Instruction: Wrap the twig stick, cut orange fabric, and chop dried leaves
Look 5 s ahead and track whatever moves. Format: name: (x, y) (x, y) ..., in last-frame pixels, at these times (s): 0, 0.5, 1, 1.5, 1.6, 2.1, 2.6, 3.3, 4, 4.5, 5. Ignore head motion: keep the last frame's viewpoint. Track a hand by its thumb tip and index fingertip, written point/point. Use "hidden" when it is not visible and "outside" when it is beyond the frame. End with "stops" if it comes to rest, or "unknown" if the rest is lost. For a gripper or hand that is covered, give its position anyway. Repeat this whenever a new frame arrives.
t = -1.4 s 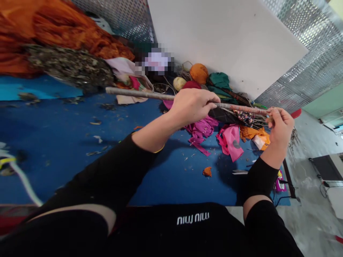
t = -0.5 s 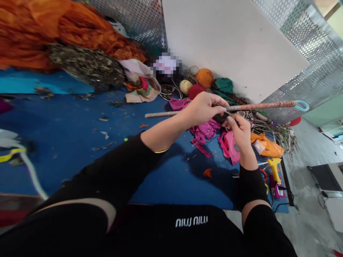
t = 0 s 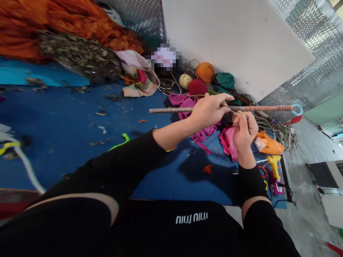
wrapped twig stick with blue loop: (225, 109) (218, 109) (217, 114) (218, 113) (218, 113) (216, 108) (210, 103) (230, 107) (229, 109) (219, 109) (216, 112)
thin twine strand: (233, 112) (236, 112) (237, 113) (239, 113) (240, 113) (242, 110) (244, 116) (227, 116) (237, 115) stops
left hand: (226, 109)/(232, 100) (225, 109)/(229, 108) (226, 114)/(230, 113) (227, 115)/(232, 112) (226, 114)/(233, 111) (224, 109)/(230, 109) (214, 104)/(218, 104) (228, 107)/(232, 107) (228, 110)/(233, 110) (225, 109)/(231, 109) (227, 113)/(232, 113)
right hand: (242, 115)/(235, 125) (252, 115)/(241, 122) (250, 111)/(241, 117) (250, 109)/(241, 116) (249, 108)/(240, 114) (260, 107)/(250, 115) (275, 115)/(274, 121) (229, 112)/(225, 112) (251, 116)/(240, 125) (253, 116)/(238, 120) (250, 110)/(236, 111)

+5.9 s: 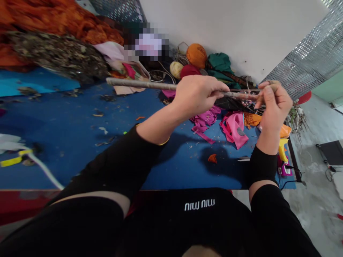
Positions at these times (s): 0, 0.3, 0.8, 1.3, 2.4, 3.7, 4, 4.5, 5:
wrapped twig stick with blue loop: (212, 92) (200, 84) (218, 89) (222, 85) (227, 90) (218, 87) (215, 91) (215, 97) (207, 86)
thin twine strand: (244, 91) (241, 100) (238, 101) (227, 96) (229, 97) (226, 95) (231, 98) (233, 99) (237, 98)
left hand: (219, 93)/(227, 91) (207, 85)/(212, 83) (216, 92)/(223, 90) (221, 88)/(227, 85) (224, 92)/(231, 91) (220, 87)/(226, 87) (222, 91)/(227, 89) (225, 98)/(228, 93) (216, 87)/(222, 86)
right hand: (265, 86)/(256, 96) (270, 110)/(274, 110) (261, 92)/(261, 95) (235, 94)/(232, 105) (251, 98)/(231, 105) (239, 100)/(222, 107) (250, 95)/(235, 101) (247, 89)/(238, 102) (274, 87)/(263, 100)

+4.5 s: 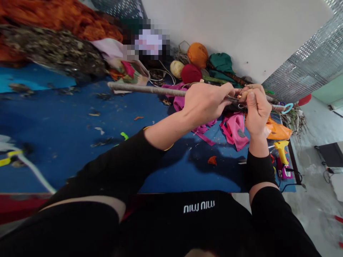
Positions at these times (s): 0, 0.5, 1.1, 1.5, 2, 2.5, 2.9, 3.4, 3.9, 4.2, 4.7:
wrapped twig stick with blue loop: (217, 99) (208, 87) (218, 89) (222, 85) (227, 93) (222, 94) (217, 98) (216, 100) (217, 99) (213, 97) (205, 87)
thin twine strand: (236, 101) (239, 100) (242, 101) (228, 93) (233, 97) (229, 96) (236, 97) (239, 98) (239, 95) (239, 96) (245, 99)
left hand: (227, 99)/(230, 94) (218, 88)/(224, 87) (217, 90)/(224, 92) (220, 88)/(228, 88) (225, 94)/(232, 91) (224, 94)/(229, 93) (224, 98)/(230, 97) (227, 102)/(232, 99) (227, 100)/(232, 102) (228, 99)/(231, 100) (207, 88)/(211, 86)
right hand: (250, 92)/(240, 104) (278, 89)/(266, 102) (265, 95)/(266, 99) (231, 96)/(225, 107) (243, 99)/(233, 112) (242, 104)/(229, 112) (255, 94)/(238, 99) (248, 90)/(237, 98) (237, 92)/(233, 95) (256, 88)/(243, 97) (271, 108)/(274, 114)

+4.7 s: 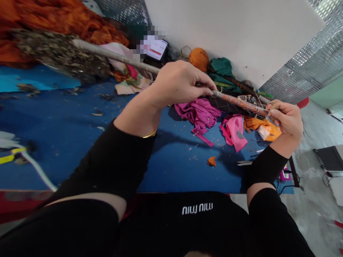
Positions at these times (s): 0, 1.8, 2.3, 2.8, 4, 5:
wrapped twig stick with blue loop: (205, 89) (206, 65) (226, 94) (221, 110) (217, 126) (217, 127)
yellow hot glue gun: (280, 151) (280, 151) (282, 153) (281, 150) (233, 155) (233, 155)
thin twine strand: (244, 101) (227, 82) (219, 113) (218, 126) (235, 111) (238, 111)
left hand: (207, 90)/(211, 89) (202, 72)/(213, 66) (224, 95)/(230, 92) (217, 112)/(228, 109) (214, 128)/(223, 123) (215, 129)/(225, 126)
right hand: (268, 110)/(271, 116) (241, 97)/(243, 99) (276, 154)/(280, 151) (279, 155)/(283, 150) (229, 157)/(232, 153) (225, 156)/(231, 152)

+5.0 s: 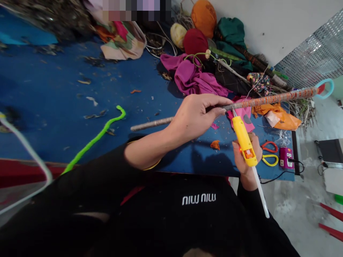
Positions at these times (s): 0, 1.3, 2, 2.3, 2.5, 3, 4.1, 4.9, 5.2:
wrapped twig stick with blue loop: (225, 108) (224, 109) (225, 107) (222, 108) (216, 100) (219, 97) (246, 77) (225, 91) (222, 97)
yellow hot glue gun: (244, 140) (247, 139) (248, 139) (254, 150) (277, 140) (291, 145) (299, 154) stops
thin twine strand: (252, 89) (251, 92) (251, 91) (253, 91) (218, 114) (222, 113) (245, 90) (260, 86) (256, 92)
left hand: (223, 109)/(234, 107) (223, 111)/(234, 108) (222, 109)/(233, 105) (220, 108)/(228, 104) (216, 102)/(223, 97) (219, 98)/(223, 91) (242, 78)/(255, 75) (234, 91)/(240, 92) (234, 100)/(238, 100)
right hand: (232, 140)/(237, 137) (235, 139)/(240, 137) (236, 138)/(240, 137) (239, 148)/(243, 142) (264, 142)/(266, 140) (286, 148)/(290, 148) (250, 89)/(245, 86) (263, 92)/(252, 99) (261, 86)/(252, 96)

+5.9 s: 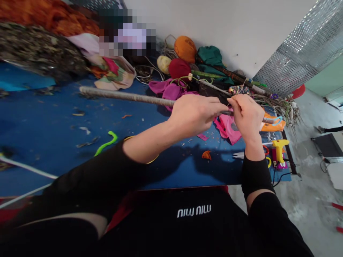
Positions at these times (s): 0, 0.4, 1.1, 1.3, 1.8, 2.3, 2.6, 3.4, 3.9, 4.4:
wrapped twig stick with blue loop: (206, 109) (199, 101) (196, 95) (207, 93) (207, 91) (211, 94) (208, 100) (199, 105) (201, 106) (196, 98)
thin twine strand: (229, 106) (247, 104) (245, 99) (223, 105) (220, 98) (218, 100) (223, 105) (230, 103) (228, 102) (237, 95)
left hand: (216, 113)/(226, 112) (207, 101)/(214, 102) (199, 92)/(200, 93) (206, 92)/(216, 91) (209, 90)/(220, 88) (211, 94)/(222, 92) (214, 99)/(224, 95) (214, 105)/(222, 105) (214, 109)/(224, 108) (208, 100)/(219, 100)
right hand: (229, 97)/(230, 106) (278, 103)/(280, 105) (278, 95)/(275, 100) (258, 95)/(256, 101) (225, 111)/(218, 116) (229, 112)/(221, 123) (229, 111)/(221, 123) (250, 98)/(235, 102) (236, 95)/(229, 106) (258, 88)/(249, 101)

